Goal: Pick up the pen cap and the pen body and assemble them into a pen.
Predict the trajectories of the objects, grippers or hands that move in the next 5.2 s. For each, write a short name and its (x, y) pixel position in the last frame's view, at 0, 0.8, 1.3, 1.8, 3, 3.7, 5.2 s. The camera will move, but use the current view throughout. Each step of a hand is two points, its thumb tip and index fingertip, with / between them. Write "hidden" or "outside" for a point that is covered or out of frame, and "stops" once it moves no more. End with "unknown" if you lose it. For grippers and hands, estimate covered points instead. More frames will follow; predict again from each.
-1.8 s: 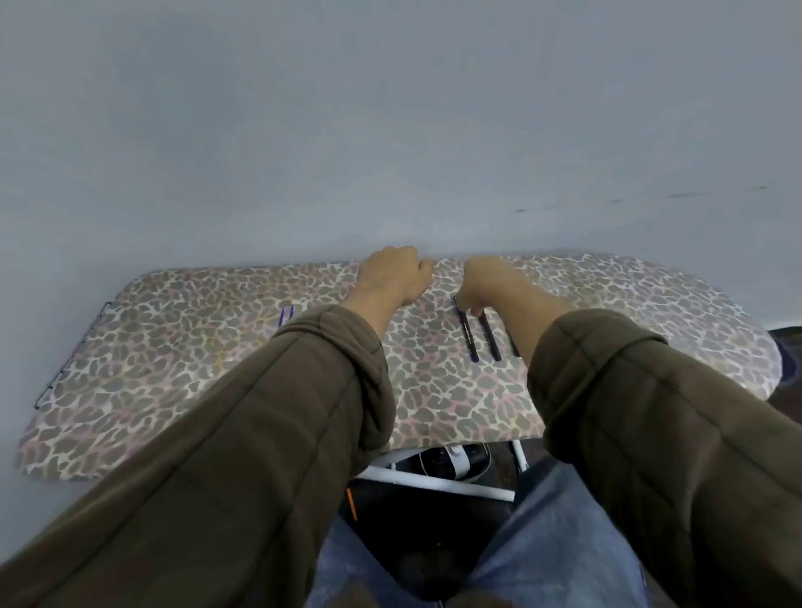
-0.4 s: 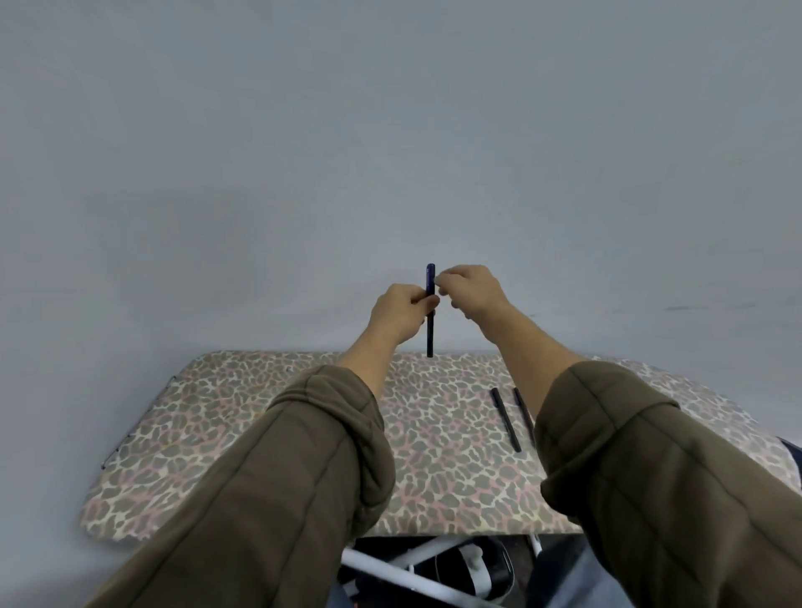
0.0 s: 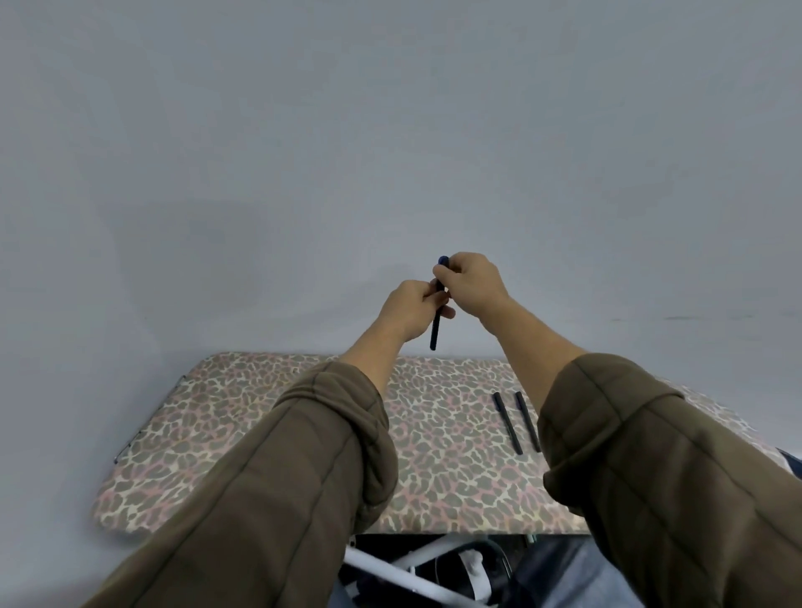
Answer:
black pen barrel: (436, 321) (419, 329) (423, 352) (415, 358) (432, 325) (429, 315) (431, 315)
dark pen cap: (442, 271) (459, 296) (461, 376) (450, 403) stops
blue and black pen tip section: hidden (422, 292) (423, 317) (416, 324) (439, 288) (431, 277) (434, 273)
left hand: (444, 288)/(449, 302) (422, 306)/(422, 320) (424, 330)/(421, 344) (416, 336)/(416, 349) (440, 305)/(434, 322) (430, 294)/(431, 311) (432, 292)/(436, 310)
right hand: (441, 268)/(443, 285) (455, 292)/(458, 304) (458, 375)/(468, 374) (448, 398)/(462, 395) (430, 281)/(439, 290) (429, 270)/(429, 262) (441, 272)/(441, 249)

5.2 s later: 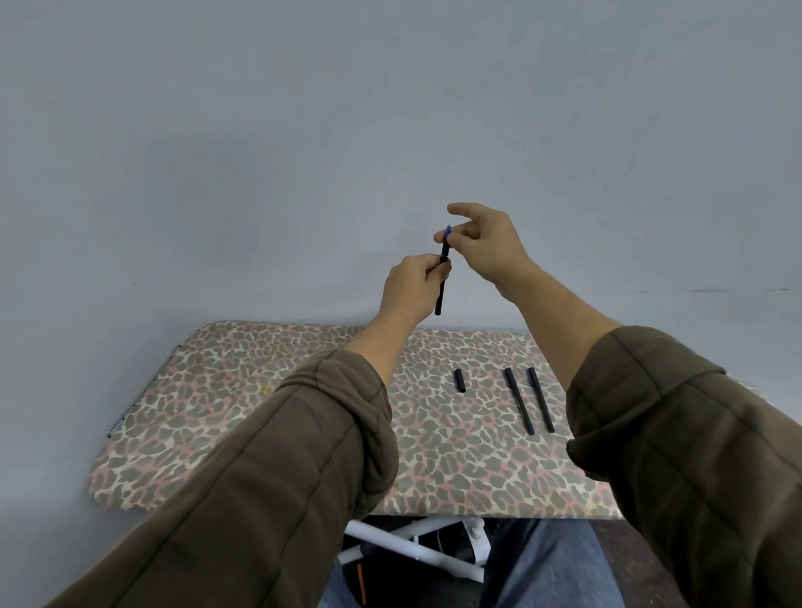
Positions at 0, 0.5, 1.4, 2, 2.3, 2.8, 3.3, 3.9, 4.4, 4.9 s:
blue and black pen tip section: (446, 241) (446, 240) (445, 240) (441, 241) (444, 239) (442, 241) (442, 244) (441, 240) (447, 233) (452, 214)
left hand: (443, 262)/(447, 282) (443, 262)/(447, 280) (442, 261)/(447, 279) (439, 263)/(445, 280) (441, 262)/(446, 281) (439, 264)/(443, 282) (439, 265)/(444, 282) (436, 262)/(443, 276) (437, 270)/(440, 258) (432, 276)/(438, 265)
right hand: (454, 240)/(455, 213) (451, 237)/(455, 210) (441, 238)/(451, 213) (450, 241)/(449, 214) (445, 239)/(451, 211) (450, 242)/(449, 213) (442, 245)/(448, 214) (449, 239)/(448, 213) (459, 229)/(448, 215) (464, 211)/(456, 197)

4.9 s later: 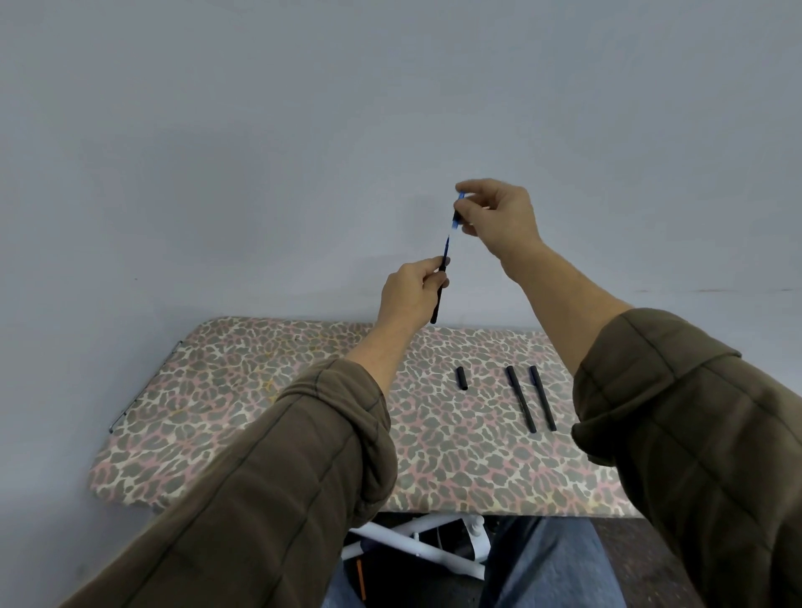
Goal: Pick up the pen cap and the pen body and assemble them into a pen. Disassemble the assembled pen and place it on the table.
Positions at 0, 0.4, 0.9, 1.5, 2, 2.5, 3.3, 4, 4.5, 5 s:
black pen barrel: (439, 295) (419, 307) (411, 324) (403, 331) (404, 322) (427, 306) (426, 320) (424, 377) stops
blue and black pen tip section: (457, 211) (457, 297) (452, 359) (448, 380) stops
blue ink refill: (446, 251) (425, 266) (416, 286) (407, 294) (409, 283) (434, 263) (477, 260) (484, 367) (480, 386) (479, 384)
left hand: (436, 274)/(442, 262) (417, 286)/(426, 278) (411, 302)/(418, 294) (402, 311)/(410, 304) (405, 301)/(413, 294) (423, 283)/(439, 279) (427, 293)/(427, 300) (420, 352)/(411, 361) (421, 363)/(415, 366) (430, 353)/(417, 359)
right hand: (468, 209)/(461, 193) (455, 293)/(459, 290) (452, 352)/(457, 351) (451, 374)/(455, 367) (440, 313)/(450, 320) (445, 273)/(441, 277) (492, 246)/(484, 249) (488, 354)/(491, 358) (475, 368)/(481, 371) (496, 360)/(502, 362)

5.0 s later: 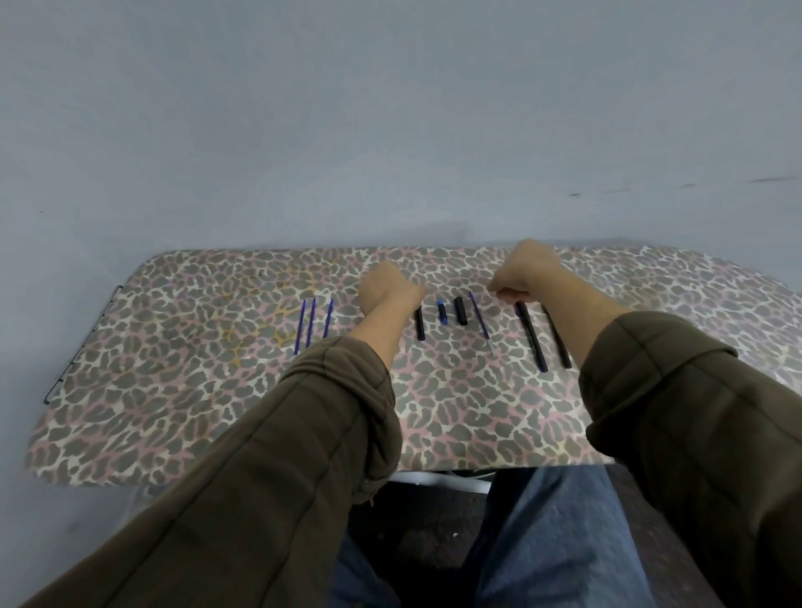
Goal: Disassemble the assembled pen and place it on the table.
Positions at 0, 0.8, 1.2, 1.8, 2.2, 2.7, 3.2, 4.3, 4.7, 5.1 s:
black pen barrel: (535, 347) (536, 346) (518, 312) (480, 216) (471, 186) (459, 191) (452, 212) (410, 236) stops
dark pen cap: (523, 312) (521, 305) (512, 263) (484, 129) (460, 83) (471, 82) outside (452, 260) (450, 269) (452, 270)
blue and black pen tip section: hidden hidden hidden hidden hidden hidden (458, 132) (410, 191) (409, 196) (411, 188)
left hand: (421, 284)/(405, 293) (449, 268)/(436, 284) (451, 256)/(452, 275) (484, 191)/(480, 199) (473, 129)/(475, 169) (468, 124)/(477, 167) (454, 162)/(464, 180) (412, 207)/(418, 219) (410, 211)/(417, 223) (412, 203)/(419, 217)
right hand: (502, 288)/(509, 293) (535, 316)/(539, 319) (515, 283)/(525, 288) (483, 151)/(486, 161) (466, 100)/(462, 105) (461, 87)/(478, 127) outside/(505, 57) (454, 261)/(465, 256) (452, 270)/(464, 265) (452, 217)/(467, 236)

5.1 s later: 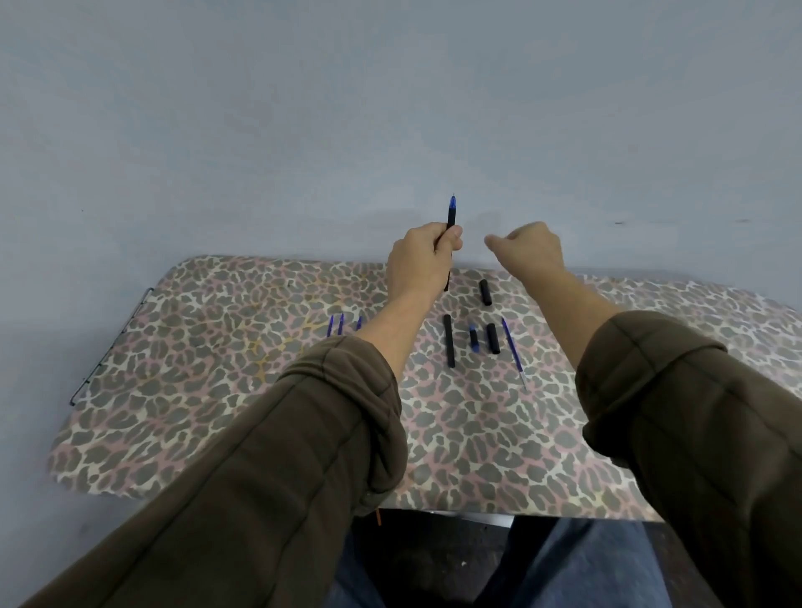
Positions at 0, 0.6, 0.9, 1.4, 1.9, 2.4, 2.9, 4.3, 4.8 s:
black pen barrel: (449, 259) (473, 226) (485, 214) (500, 207) (499, 214) (494, 202) (500, 206) (496, 206) (503, 196)
blue and black pen tip section: (452, 211) (483, 163) (500, 145) (517, 126) (525, 131) (511, 122) (514, 126) (510, 124) (520, 109)
left hand: (453, 227)/(457, 240) (487, 179)/(482, 210) (496, 167)/(496, 201) (510, 161)/(521, 181) (517, 163)/(520, 183) (501, 152)/(513, 179) (506, 156)/(519, 171) (504, 157)/(515, 167) (514, 169)/(523, 174)
right hand: (490, 242)/(505, 262) (477, 142)/(481, 160) (484, 125)/(501, 143) (503, 116)/(515, 133) (508, 113)/(531, 143) (509, 109)/(518, 138) (512, 106)/(513, 85) (508, 118)/(526, 60) (529, 105)/(536, 49)

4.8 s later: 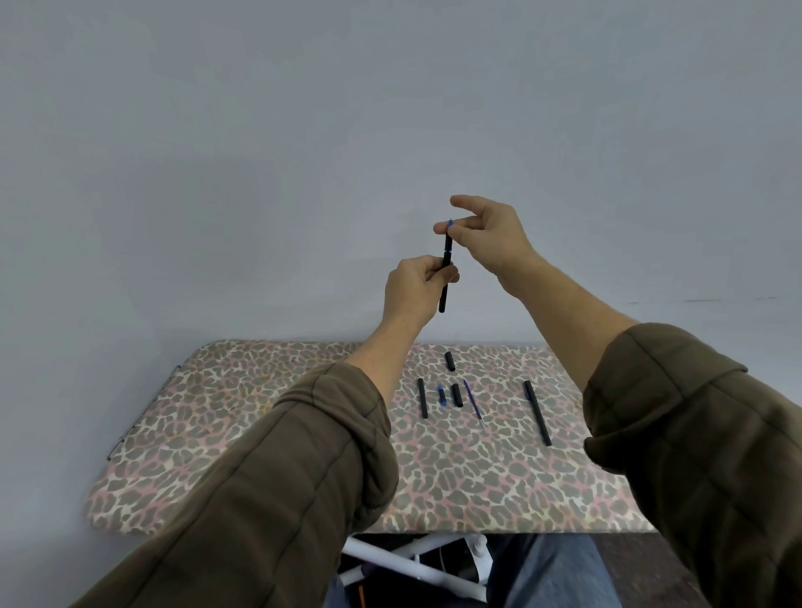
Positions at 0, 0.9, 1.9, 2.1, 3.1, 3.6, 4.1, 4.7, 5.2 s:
black pen barrel: (445, 283) (443, 283) (442, 282) (443, 281) (441, 283) (442, 285) (434, 290) (398, 317) (391, 333)
blue and black pen tip section: (449, 236) (447, 234) (446, 235) (447, 234) (446, 234) (448, 228) (451, 211) (437, 333) (433, 364)
left hand: (450, 268)/(455, 270) (446, 265)/(451, 267) (443, 265)/(449, 266) (444, 265)/(451, 266) (442, 265)/(448, 266) (444, 270)/(444, 251) (434, 281)/(436, 262) (397, 307)/(399, 293) (391, 324)/(392, 311)
right hand: (452, 234)/(455, 206) (452, 235)/(462, 202) (447, 231)/(458, 197) (446, 228)/(459, 199) (451, 235)/(457, 199) (456, 224)/(451, 202) (461, 209)/(454, 193) (435, 329)/(442, 330) (438, 358)/(439, 352)

